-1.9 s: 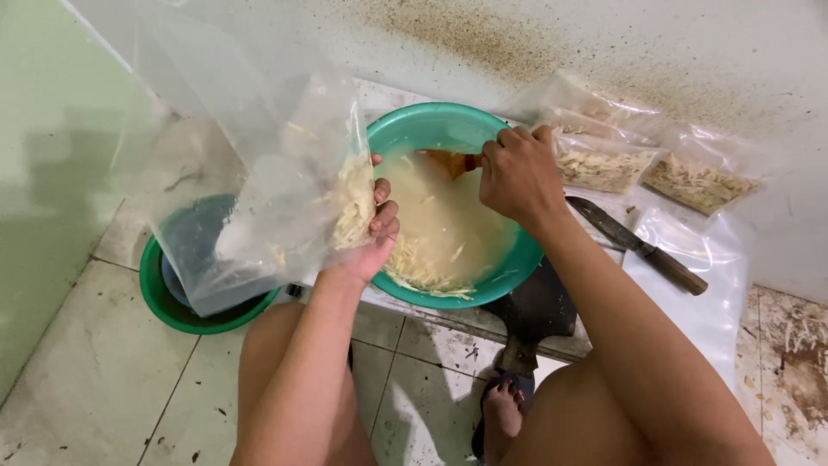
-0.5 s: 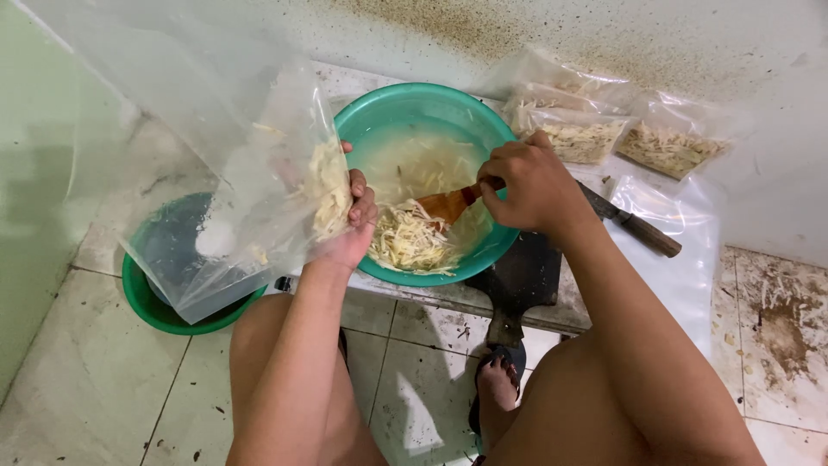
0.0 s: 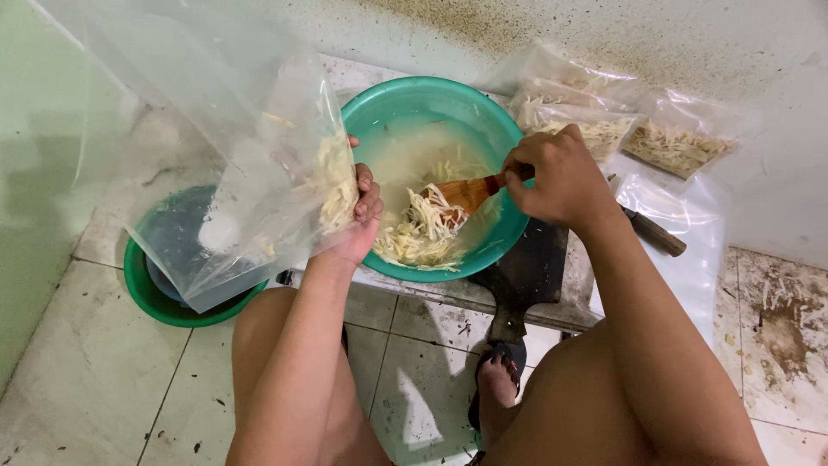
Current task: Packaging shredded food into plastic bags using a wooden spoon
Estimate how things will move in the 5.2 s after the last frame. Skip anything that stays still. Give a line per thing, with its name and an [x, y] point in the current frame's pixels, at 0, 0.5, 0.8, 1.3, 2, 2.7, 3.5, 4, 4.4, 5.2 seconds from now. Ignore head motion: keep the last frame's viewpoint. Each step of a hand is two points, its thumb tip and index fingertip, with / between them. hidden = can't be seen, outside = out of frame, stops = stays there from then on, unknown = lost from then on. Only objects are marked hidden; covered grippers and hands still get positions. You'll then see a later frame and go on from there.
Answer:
wooden spoon with red band: [485, 188] [486, 188] [484, 191] [481, 168] [473, 193] [468, 204] [485, 192] [485, 195] [485, 206] [484, 198]
left hand: [321, 163]/[353, 164] [322, 164]/[350, 162] [321, 164]/[351, 154] [326, 165]/[351, 151] [319, 165]/[350, 161] [324, 163]/[351, 167] [321, 166]/[351, 161] [324, 165]/[348, 180] [322, 165]/[348, 178] [321, 167]/[345, 185]
right hand: [509, 176]/[519, 182] [510, 174]/[520, 178] [508, 177]/[516, 181] [501, 149]/[505, 157] [492, 176]/[498, 182] [487, 191]/[492, 192] [508, 182]/[510, 184] [500, 181]/[510, 180] [502, 194]/[511, 191] [502, 190]/[510, 190]

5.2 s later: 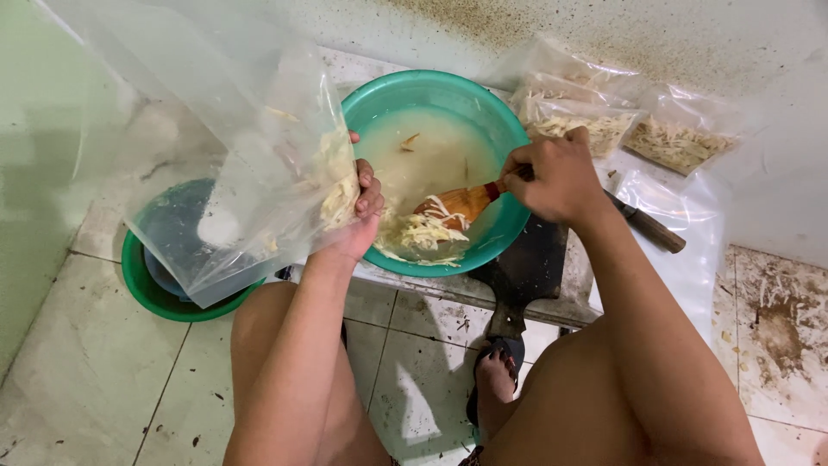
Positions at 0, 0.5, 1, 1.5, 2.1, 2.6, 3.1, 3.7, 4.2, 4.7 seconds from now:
wooden spoon with red band: [486, 193] [494, 182] [462, 200] [465, 203] [469, 202] [476, 193] [500, 174] [511, 175] [540, 162] [573, 143]
open clear plastic bag with shredded food: [243, 151] [246, 153] [246, 151] [244, 153] [242, 150] [192, 163] [213, 183] [279, 144] [284, 154] [332, 175]
left hand: [322, 160]/[346, 179] [326, 160]/[352, 171] [326, 159]/[351, 162] [320, 160]/[349, 154] [318, 159]/[347, 148] [273, 168]/[306, 142] [214, 190]/[266, 157] [213, 185]/[242, 159] [225, 193]/[246, 176] [267, 190]/[270, 188]
right hand: [504, 185]/[512, 185] [518, 170]/[521, 170] [475, 187]/[482, 187] [480, 188]/[488, 189] [482, 187]/[488, 185] [493, 183]/[500, 184] [522, 162]/[525, 162] [537, 162]/[542, 162] [573, 152]/[574, 152] [613, 140]/[604, 146]

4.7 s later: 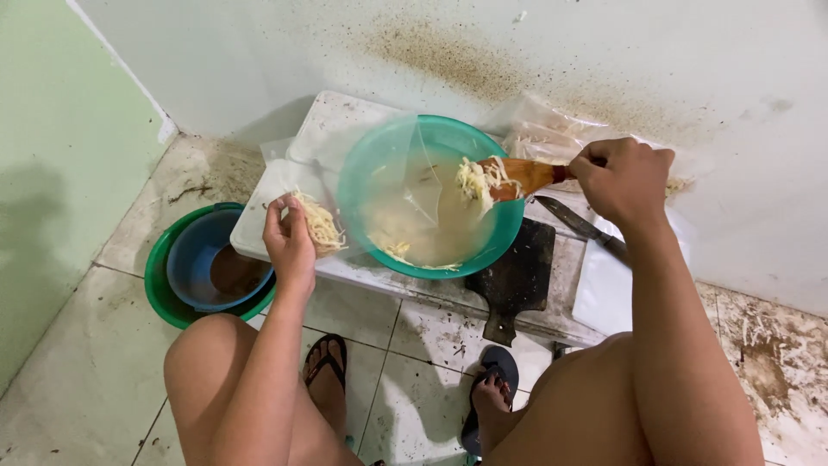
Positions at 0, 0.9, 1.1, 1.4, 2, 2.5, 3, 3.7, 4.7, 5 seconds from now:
wooden spoon with red band: [552, 173] [418, 172] [374, 183] [343, 174] [403, 150] [438, 153] [452, 158] [578, 115] [446, 206] [457, 201]
open clear plastic bag with shredded food: [349, 192] [343, 195] [340, 194] [337, 192] [396, 164] [447, 171] [429, 169] [389, 155] [343, 147] [337, 147]
left hand: [294, 200]/[296, 199] [293, 211]/[298, 204] [286, 216]/[294, 207] [282, 217]/[293, 208] [327, 193]/[348, 191] [375, 179]/[398, 175] [352, 177]/[377, 172] [319, 177]/[325, 162] [280, 183]/[296, 178] [274, 184]/[292, 184]
right hand: [584, 171]/[578, 176] [454, 167]/[448, 165] [427, 173]/[409, 166] [390, 159]/[385, 143] [457, 153]/[468, 126] [484, 160]/[499, 135] [503, 158]/[521, 132] [691, 101]/[685, 90] [489, 190]/[498, 186] [484, 191]/[494, 204]

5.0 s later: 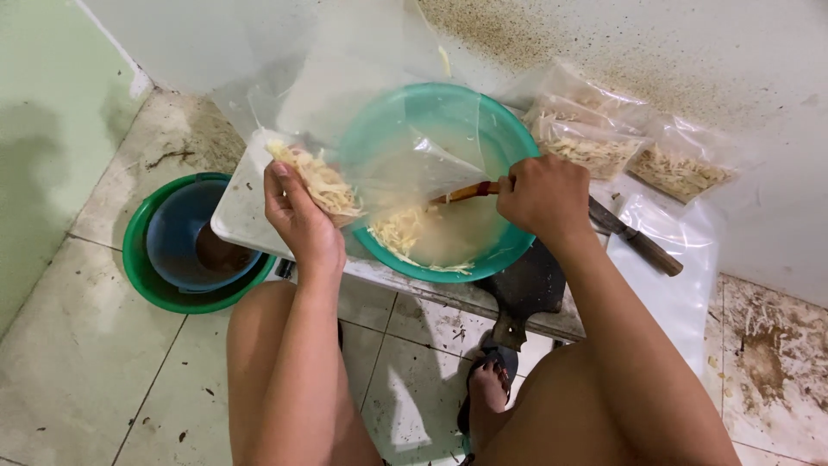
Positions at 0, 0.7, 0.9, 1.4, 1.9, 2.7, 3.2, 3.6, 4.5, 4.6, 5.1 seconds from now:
wooden spoon with red band: [480, 189] [484, 192] [505, 171] [517, 165] [506, 177] [541, 156] [581, 140] [542, 139] [552, 144] [553, 144] [576, 135]
open clear plastic bag with shredded food: [352, 127] [333, 128] [330, 128] [344, 133] [350, 132] [369, 157] [355, 157] [360, 158] [372, 142] [371, 140] [360, 137]
left hand: [278, 170]/[299, 169] [263, 171]/[290, 176] [259, 172]/[286, 175] [268, 175]/[298, 170] [279, 173]/[281, 159] [303, 169]/[292, 160] [289, 167]/[283, 159] [298, 166]/[288, 156] [298, 168]/[306, 164] [297, 168]/[306, 164] [285, 166]/[303, 167]
right hand: [512, 179]/[521, 193] [512, 188]/[524, 193] [528, 170]/[541, 173] [552, 168]/[541, 166] [537, 177]/[526, 175] [586, 144]/[566, 152] [626, 141]/[611, 134] [579, 139]/[570, 133] [587, 153]/[578, 146] [585, 153]/[574, 148] [607, 149]/[596, 144]

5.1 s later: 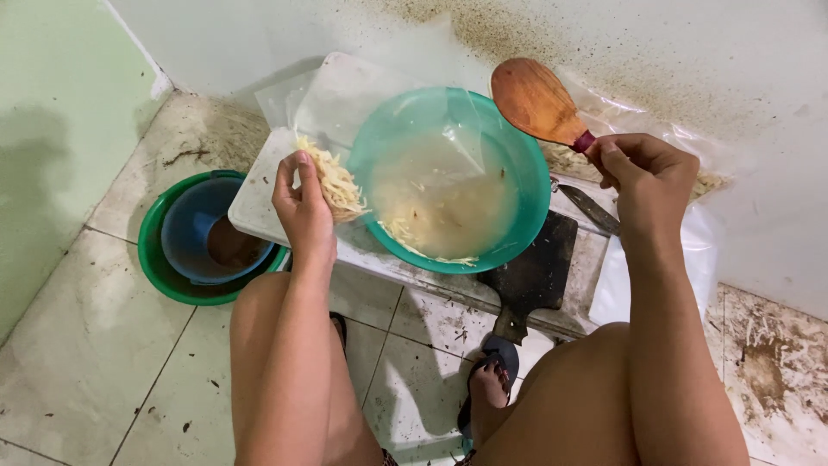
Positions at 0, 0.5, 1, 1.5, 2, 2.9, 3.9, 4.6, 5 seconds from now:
wooden spoon with red band: [578, 137] [522, 173] [481, 205] [480, 215] [521, 193] [483, 216] [489, 209] [494, 209] [476, 218]
open clear plastic bag with shredded food: [373, 135] [355, 130] stops
left hand: [302, 160]/[317, 161] [284, 164]/[308, 169] [290, 167]/[312, 158] stops
right hand: [608, 151]/[598, 146] [541, 174]/[542, 167] [496, 199]/[499, 198] [505, 206]/[510, 209] [544, 183]/[542, 186] [501, 210]/[502, 204] [510, 206]/[509, 201] [513, 205]/[515, 199] [495, 214]/[496, 210]

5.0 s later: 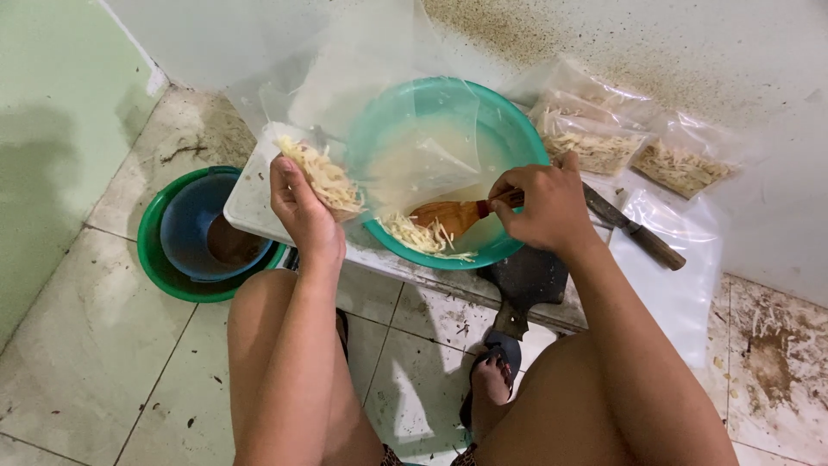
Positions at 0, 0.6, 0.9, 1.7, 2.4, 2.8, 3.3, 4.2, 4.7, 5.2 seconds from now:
open clear plastic bag with shredded food: [353, 127] [354, 125] [353, 124] [352, 122] [354, 125] [351, 126] [349, 125] [348, 130] [335, 135] [337, 137]
left hand: [284, 165]/[304, 158] [280, 164]/[302, 155] [279, 164]/[301, 155] [284, 163]/[306, 163] [283, 166]/[303, 163] [280, 165]/[302, 161] [278, 165]/[300, 159] [276, 170]/[300, 170] [264, 172]/[288, 168] [269, 174]/[292, 179]
right hand: [499, 206]/[500, 202] [512, 195]/[509, 191] [495, 199]/[496, 192] [494, 202]/[491, 198] [490, 200]/[493, 196] [483, 205]/[485, 204] [514, 201]/[512, 192] [495, 214]/[494, 209] [516, 203]/[513, 199] [498, 215]/[501, 209]

